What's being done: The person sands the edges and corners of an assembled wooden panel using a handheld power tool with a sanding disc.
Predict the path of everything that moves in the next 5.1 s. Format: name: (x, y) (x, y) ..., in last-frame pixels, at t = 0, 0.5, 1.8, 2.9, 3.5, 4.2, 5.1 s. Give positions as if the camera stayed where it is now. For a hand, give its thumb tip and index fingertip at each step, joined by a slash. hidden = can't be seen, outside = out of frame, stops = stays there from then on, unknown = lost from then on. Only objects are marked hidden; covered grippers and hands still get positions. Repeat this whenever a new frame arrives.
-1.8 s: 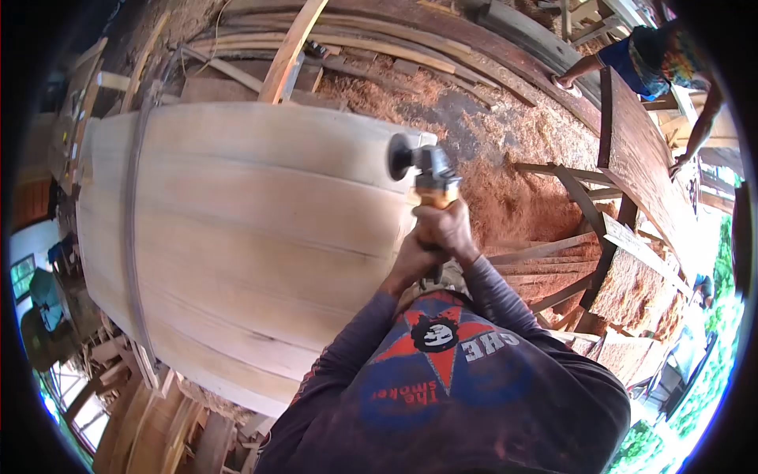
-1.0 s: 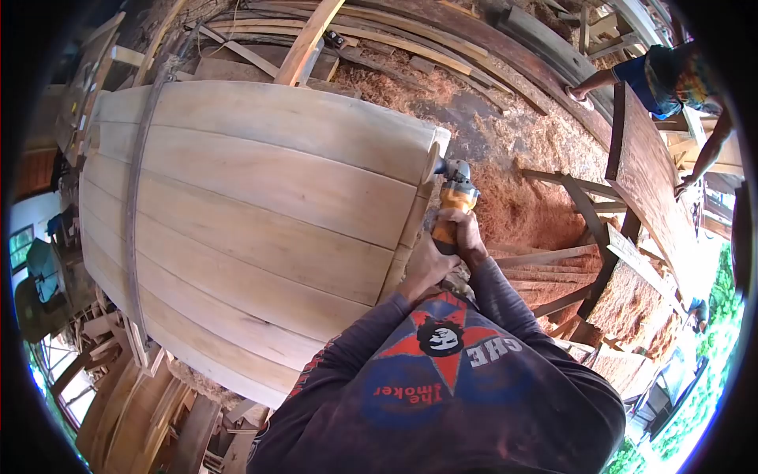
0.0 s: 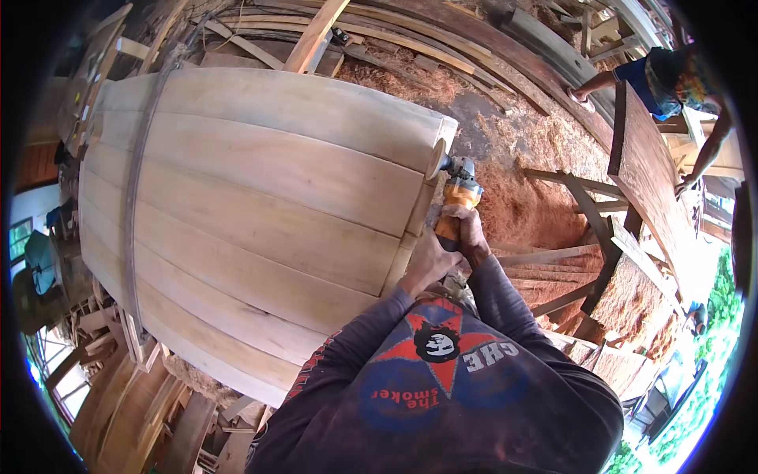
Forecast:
orange angle grinder with sanding disc: (461, 192) (465, 194) (461, 203) (462, 198) (450, 187) (464, 177) (466, 160)
left hand: (458, 254)/(437, 233) (464, 261)/(453, 236) (456, 266)/(427, 231) (463, 263)/(434, 238) (459, 252)/(457, 231) (460, 237)/(440, 218) (467, 225)/(454, 207)
right hand: (450, 209)/(445, 204) (451, 210)/(448, 205) (451, 219)/(443, 212) (455, 215)/(445, 213) (435, 204)/(437, 199) (452, 191)/(446, 189) (453, 174)/(450, 174)

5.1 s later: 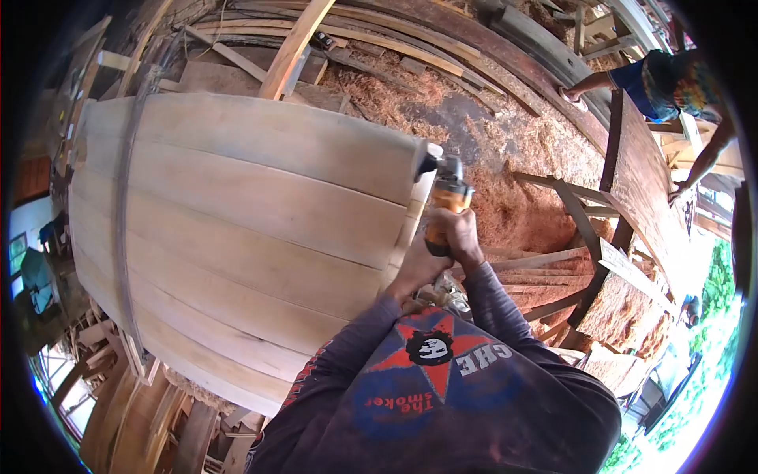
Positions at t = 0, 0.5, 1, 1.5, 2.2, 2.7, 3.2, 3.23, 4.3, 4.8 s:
orange angle grinder with sanding disc: (450, 193) (465, 185) (448, 177) (449, 241) (426, 242) (444, 237) (426, 238) (431, 239) (446, 249) (435, 254)
left hand: (450, 260)/(438, 239) (466, 251)/(441, 229) (462, 245)/(454, 226) (451, 301)/(424, 280) (432, 304)/(431, 280) (440, 302)/(406, 265) (434, 302)/(431, 272) (435, 303)/(430, 272) (437, 310)/(426, 277) (431, 310)/(409, 290)
right hand: (436, 212)/(433, 209) (454, 203)/(447, 198) (434, 197)/(435, 188) (439, 262)/(430, 254) (408, 264)/(413, 250) (434, 256)/(426, 251) (409, 262)/(413, 251) (414, 262)/(417, 253) (428, 276)/(425, 266) (423, 278)/(414, 273)

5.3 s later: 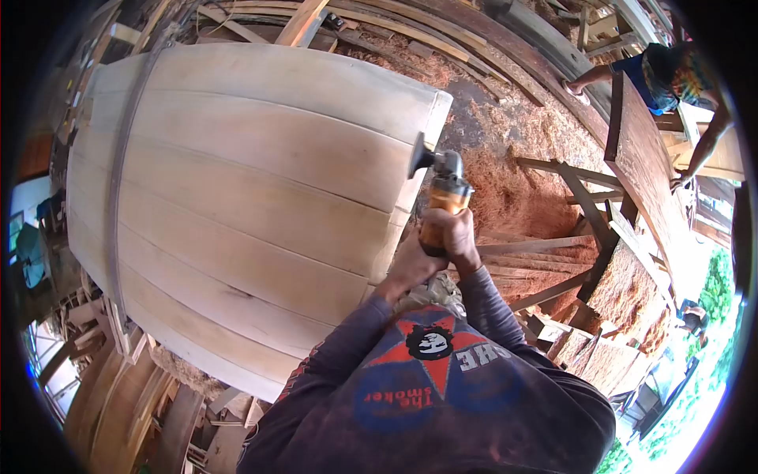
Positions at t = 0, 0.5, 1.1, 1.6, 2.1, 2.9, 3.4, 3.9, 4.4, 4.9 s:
orange angle grinder with sanding disc: (448, 192) (449, 189) (433, 177) (457, 168) (451, 169) (443, 200) (445, 201) (446, 199) (432, 196) (442, 211)
left hand: (449, 262)/(441, 231) (446, 252)/(420, 236) (445, 246)/(440, 218) (454, 236)/(424, 211) (448, 240)/(442, 217) (440, 263)/(415, 243) (444, 266)/(427, 232) (442, 261)/(416, 243) (444, 262)/(440, 235) (438, 272)/(409, 247)
right hand: (431, 213)/(429, 207) (439, 207)/(430, 205) (415, 198)/(420, 185) (445, 185)/(438, 180) (429, 191)/(428, 184) (433, 219)/(425, 210) (427, 223)/(426, 213) (435, 218)/(426, 208) (415, 214)/(417, 203) (430, 230)/(422, 223)

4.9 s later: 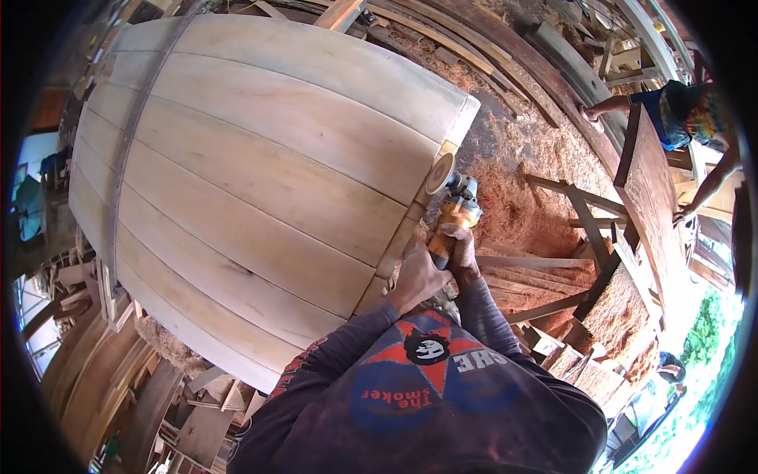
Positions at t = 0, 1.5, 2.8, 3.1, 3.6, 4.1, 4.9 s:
orange angle grinder with sanding disc: (458, 211) (458, 196) (443, 210) (461, 215) (459, 202) (461, 217) (445, 220)
left hand: (447, 271)/(421, 243) (450, 264)/(435, 232) (443, 273)/(437, 243) (445, 278)/(422, 254) (442, 264)/(422, 240) (446, 279)/(426, 258) (442, 281)/(438, 253)
right hand: (445, 228)/(438, 220) (442, 213)/(436, 210) (421, 229)/(427, 218) (448, 232)/(441, 223) (443, 218)/(438, 218) (447, 234)/(440, 224) (426, 237)/(428, 230)

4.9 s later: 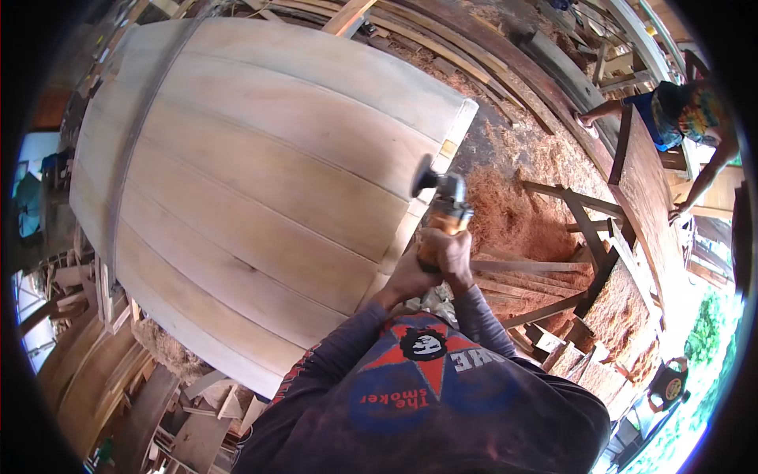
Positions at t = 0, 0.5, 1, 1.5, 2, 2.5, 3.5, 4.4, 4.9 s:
orange angle grinder with sanding disc: (448, 213) (456, 209) (455, 215) (451, 223) (442, 216) (447, 231) (447, 233) (444, 236) (431, 233)
left hand: (446, 274)/(440, 247) (442, 273)/(422, 252) (445, 278)/(432, 248) (441, 284)/(420, 264) (441, 280)/(436, 248) (435, 291)/(412, 263) (436, 293)/(414, 263) (436, 294)/(412, 269) (433, 294)/(431, 269)
right hand: (429, 229)/(431, 223) (443, 226)/(436, 223) (437, 232)/(434, 226) (439, 240)/(433, 230) (424, 233)/(424, 230) (436, 247)/(429, 241) (434, 251)/(425, 245) (431, 254)/(427, 245) (412, 251)/(419, 237)

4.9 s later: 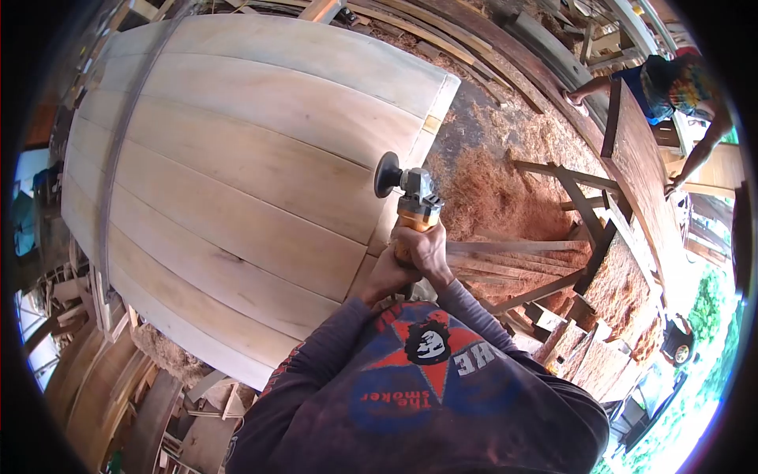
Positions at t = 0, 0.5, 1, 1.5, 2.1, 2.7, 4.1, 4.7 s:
orange angle grinder with sanding disc: (418, 210) (428, 221) (414, 218) (424, 224) (429, 233) (419, 233) (419, 240) (408, 229)
left hand: (424, 273)/(420, 248) (422, 282)/(395, 259) (418, 279)/(417, 256) (416, 287)/(391, 262) (422, 299)/(406, 261) (410, 291)/(386, 260) (409, 304)/(391, 269) (404, 294)/(400, 267)
right hand: (399, 229)/(405, 215) (416, 239)/(409, 231) (397, 234)/(402, 224) (412, 244)/(405, 237) (412, 253)/(407, 240) (405, 250)/(400, 243) (402, 260)/(398, 251) (387, 247)/(390, 240)

